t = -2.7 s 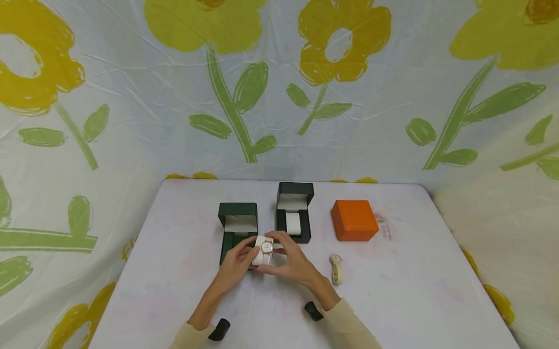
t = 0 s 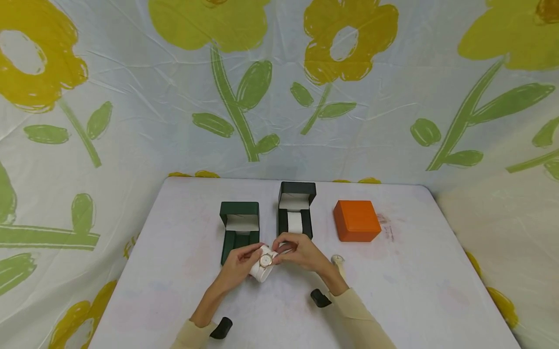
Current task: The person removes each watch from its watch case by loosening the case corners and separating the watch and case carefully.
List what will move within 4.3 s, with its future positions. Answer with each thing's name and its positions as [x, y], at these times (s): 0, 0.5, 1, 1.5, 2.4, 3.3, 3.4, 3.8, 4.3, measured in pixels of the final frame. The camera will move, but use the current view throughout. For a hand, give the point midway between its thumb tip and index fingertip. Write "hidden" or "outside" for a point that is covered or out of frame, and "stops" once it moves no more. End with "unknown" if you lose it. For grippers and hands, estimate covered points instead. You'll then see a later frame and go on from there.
white-strap watch with rose-gold rim: [266, 261] [264, 251] [267, 247] [267, 248] [267, 249] [273, 246] [273, 246] [274, 249] [276, 252]
white watch cushion: [262, 266] [258, 254] [262, 254] [262, 254] [260, 256] [261, 254] [261, 254] [259, 251] [257, 250]
left hand: [273, 250] [267, 242] [269, 240] [269, 241] [269, 242] [269, 241] [269, 241] [266, 239] [263, 237]
right hand: [282, 257] [278, 253] [273, 251] [273, 252] [277, 255] [280, 249] [280, 248] [281, 249] [284, 250]

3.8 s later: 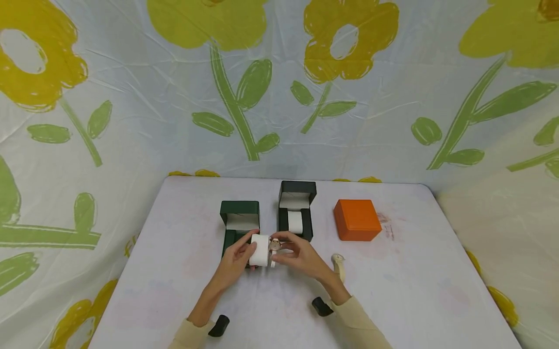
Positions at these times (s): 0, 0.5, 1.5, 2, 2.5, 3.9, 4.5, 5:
white-strap watch with rose-gold rim: [274, 248] [276, 251] [278, 269] [278, 273] [279, 271] [277, 277] stops
white watch cushion: [259, 250] [257, 249] [242, 243] stops
left hand: [266, 238] [263, 237] [248, 232] [247, 232] [246, 232] [247, 233] [245, 232] [248, 238]
right hand: [282, 248] [284, 249] [286, 267] [285, 270] [287, 268] [261, 242] [254, 243] [254, 241]

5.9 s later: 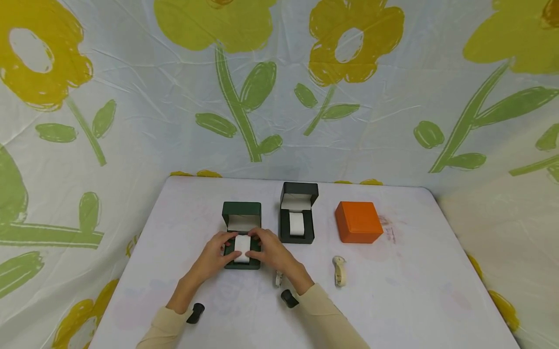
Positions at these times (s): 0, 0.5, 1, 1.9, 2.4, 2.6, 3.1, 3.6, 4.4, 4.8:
left hand: [249, 244] [249, 245] [250, 246] [249, 243] [255, 240] [260, 240] [274, 240] [289, 237] [318, 233] [330, 229]
right hand: [256, 244] [255, 246] [255, 247] [258, 245] [270, 243] [275, 243] [289, 244] [306, 243] [334, 239] [349, 236]

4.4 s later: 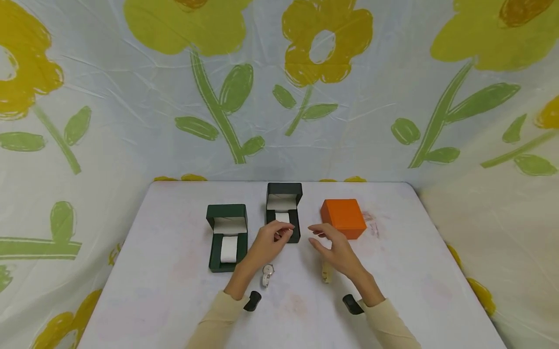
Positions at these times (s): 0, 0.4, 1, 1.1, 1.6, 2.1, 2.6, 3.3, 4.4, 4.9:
orange watch box: [343, 218] [343, 218] [343, 218] [343, 218] [343, 218] [343, 218] [344, 220] [347, 226] [357, 234] [357, 234]
left hand: [301, 231] [314, 227] [326, 223] [328, 222] [341, 220] [346, 216] [341, 221] [345, 227] [356, 245] [353, 246]
right hand: [318, 236] [332, 233] [346, 229] [348, 228] [363, 223] [371, 219] [368, 219] [371, 225] [377, 239] [377, 238]

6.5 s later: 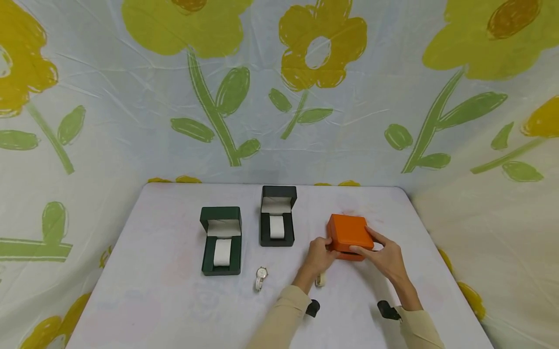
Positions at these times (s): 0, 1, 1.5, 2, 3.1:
right hand: [371, 237] [372, 228] [373, 217] [376, 205] [379, 206]

